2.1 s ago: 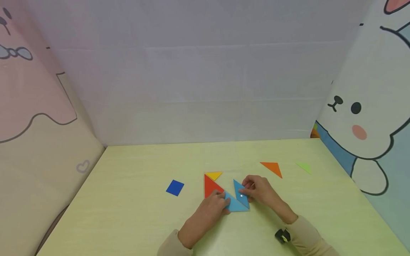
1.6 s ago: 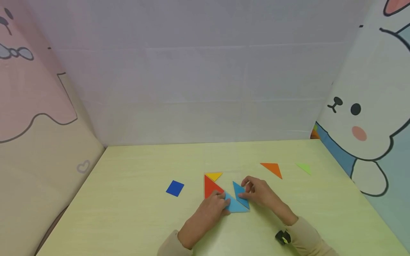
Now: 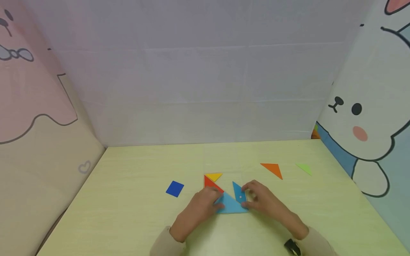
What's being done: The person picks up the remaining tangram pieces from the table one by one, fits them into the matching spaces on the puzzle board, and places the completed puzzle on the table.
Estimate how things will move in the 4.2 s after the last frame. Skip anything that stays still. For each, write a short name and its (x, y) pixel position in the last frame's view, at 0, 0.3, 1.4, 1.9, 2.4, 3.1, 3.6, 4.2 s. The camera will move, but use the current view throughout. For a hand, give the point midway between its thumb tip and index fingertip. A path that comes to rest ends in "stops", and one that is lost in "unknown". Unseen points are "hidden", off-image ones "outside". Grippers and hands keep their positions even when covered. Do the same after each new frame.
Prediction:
left hand: (222, 203) (215, 200) (200, 190) (190, 187) (185, 187) (176, 186) stops

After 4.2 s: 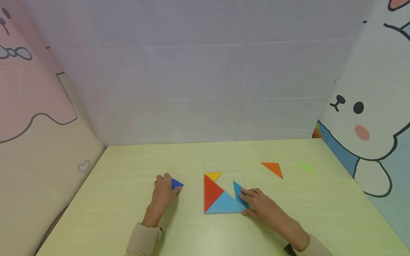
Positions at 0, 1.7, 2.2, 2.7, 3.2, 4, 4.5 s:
dark blue square tangram piece: (176, 184) (188, 182) (195, 181) (204, 180) (210, 177) (219, 177) (222, 178)
left hand: (174, 185) (187, 177) (194, 175) (202, 173) (208, 173) (216, 172) (220, 173)

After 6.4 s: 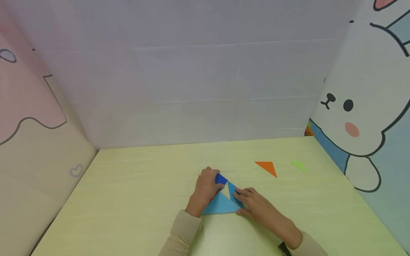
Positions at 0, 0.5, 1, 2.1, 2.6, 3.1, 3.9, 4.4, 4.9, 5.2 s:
left hand: (220, 180) (221, 180) (221, 180) (219, 182) (218, 187) (216, 189) stops
right hand: (234, 204) (234, 204) (234, 203) (234, 203) (234, 203) (235, 203) (244, 195) (252, 189) (260, 182) (264, 180)

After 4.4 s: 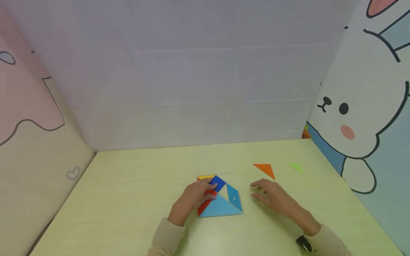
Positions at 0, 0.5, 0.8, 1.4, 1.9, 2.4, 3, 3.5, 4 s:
right hand: (250, 192) (258, 185) (262, 183) (269, 178) (275, 173) (282, 170) (291, 167) (297, 166) unknown

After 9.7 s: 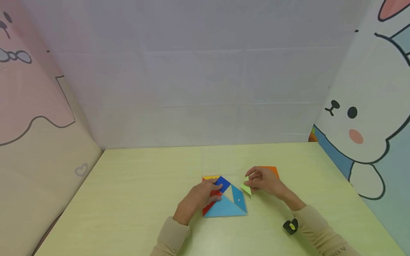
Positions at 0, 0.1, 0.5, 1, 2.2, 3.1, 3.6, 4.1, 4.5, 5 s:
small light green triangle tangram piece: (247, 187) (246, 187) (240, 189) (235, 191) (229, 194) stops
right hand: (245, 180) (244, 181) (238, 182) (233, 184) (227, 188) (227, 188) (234, 182) (244, 178) (253, 175) (260, 172)

